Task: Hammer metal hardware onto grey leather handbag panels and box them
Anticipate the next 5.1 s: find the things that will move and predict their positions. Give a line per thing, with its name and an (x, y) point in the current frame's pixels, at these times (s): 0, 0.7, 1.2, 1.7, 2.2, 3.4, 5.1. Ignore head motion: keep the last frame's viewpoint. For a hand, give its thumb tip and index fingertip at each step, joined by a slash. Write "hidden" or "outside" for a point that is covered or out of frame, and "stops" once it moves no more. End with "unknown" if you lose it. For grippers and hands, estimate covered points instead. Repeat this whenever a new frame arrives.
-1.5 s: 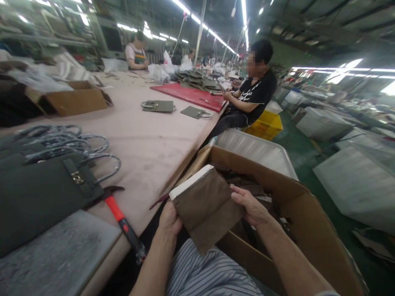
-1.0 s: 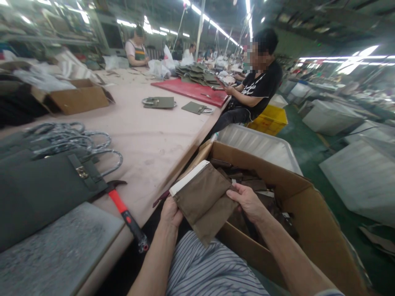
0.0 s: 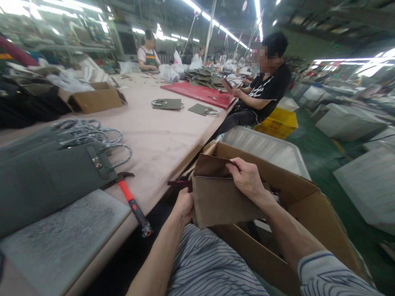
brown fabric pouch with maroon zipper: (221, 196) (216, 213) (208, 205) (203, 202) (212, 199) (215, 183) hidden
left hand: (206, 192)/(204, 189) (202, 191)/(199, 189) (196, 185)/(195, 181) (189, 180)/(191, 176) (206, 185)/(203, 179) (215, 204)/(212, 188) unknown
right hand: (228, 164)/(226, 167) (221, 177)/(220, 181) (223, 186)/(220, 183) (233, 212)/(230, 213) (220, 187)/(217, 180) (233, 175)/(227, 171) unknown

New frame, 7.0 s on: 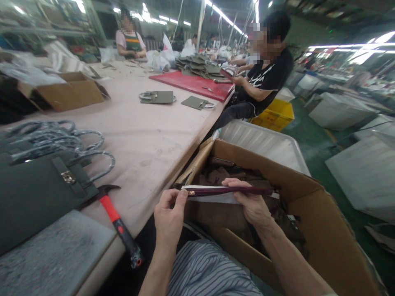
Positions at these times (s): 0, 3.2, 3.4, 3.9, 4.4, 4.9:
brown fabric pouch with maroon zipper: (216, 206) (208, 219) (207, 211) (205, 198) (194, 201) (190, 198)
left hand: (185, 190)/(184, 194) (202, 216)/(195, 219) (192, 207)/(189, 208) (214, 219)/(213, 215) (192, 208)/(192, 214) (183, 205)/(182, 212)
right hand: (233, 192)/(228, 185) (198, 214)/(199, 212) unknown

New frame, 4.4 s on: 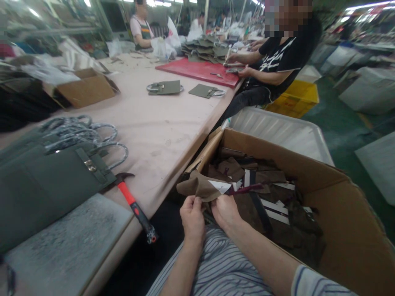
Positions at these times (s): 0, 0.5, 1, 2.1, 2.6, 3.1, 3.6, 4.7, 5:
brown fabric pouch with maroon zipper: (202, 188) (199, 186) (205, 194) (210, 194) (210, 191) (221, 197) (230, 221) (223, 212) (226, 207)
left hand: (201, 196)/(202, 201) (192, 192)/(191, 198) (211, 208)/(201, 186) (196, 205)/(202, 201) (196, 203)/(201, 201) (210, 213)/(216, 217) (198, 202)/(203, 197) (196, 200)/(194, 195) (222, 205)/(214, 208)
right hand: (209, 188)/(211, 176) (205, 189)/(206, 180) (206, 192)/(207, 189) (217, 197)/(216, 192) (215, 197)/(216, 191) (228, 196)/(226, 194) (240, 219)/(232, 215) (229, 202)/(225, 203) unknown

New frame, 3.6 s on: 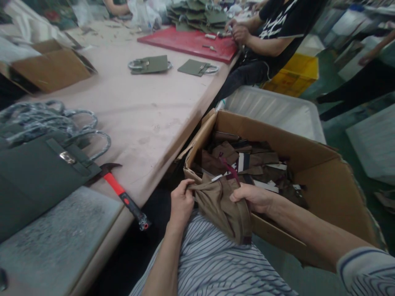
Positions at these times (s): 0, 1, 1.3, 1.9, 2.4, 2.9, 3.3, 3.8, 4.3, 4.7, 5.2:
brown fabric pouch with maroon zipper: (222, 204) (215, 196) (217, 191) (212, 195) (212, 201) (210, 201) (205, 199) (200, 197) stops
left hand: (190, 188)/(195, 183) (187, 186)/(185, 182) (212, 190)/(205, 193) (200, 187)/(198, 196) (206, 186)/(201, 195) (195, 190)/(194, 195) (193, 185)/(194, 191) (189, 184)/(189, 188) (184, 184)/(185, 189) (183, 182)/(183, 188) (185, 182)/(188, 187)
right hand: (231, 202)/(224, 199) (220, 186)/(216, 188) unknown

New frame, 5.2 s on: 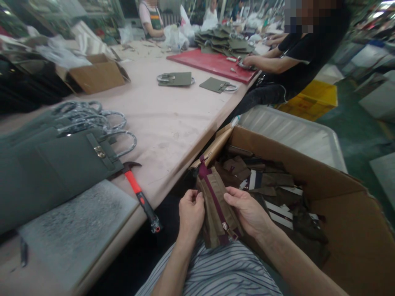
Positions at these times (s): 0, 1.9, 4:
brown fabric pouch with maroon zipper: (216, 207) (203, 206) (185, 199)
right hand: (222, 196)/(220, 194) (206, 195)/(211, 198) (195, 226)/(190, 228)

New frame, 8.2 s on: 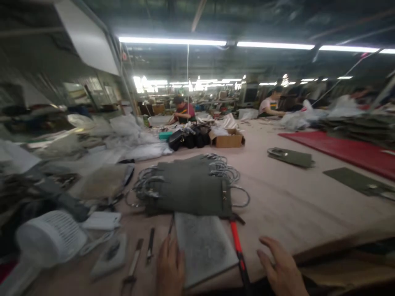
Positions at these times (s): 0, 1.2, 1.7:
left hand: (178, 250)/(177, 242) (178, 256)/(177, 248) (176, 254)/(174, 252)

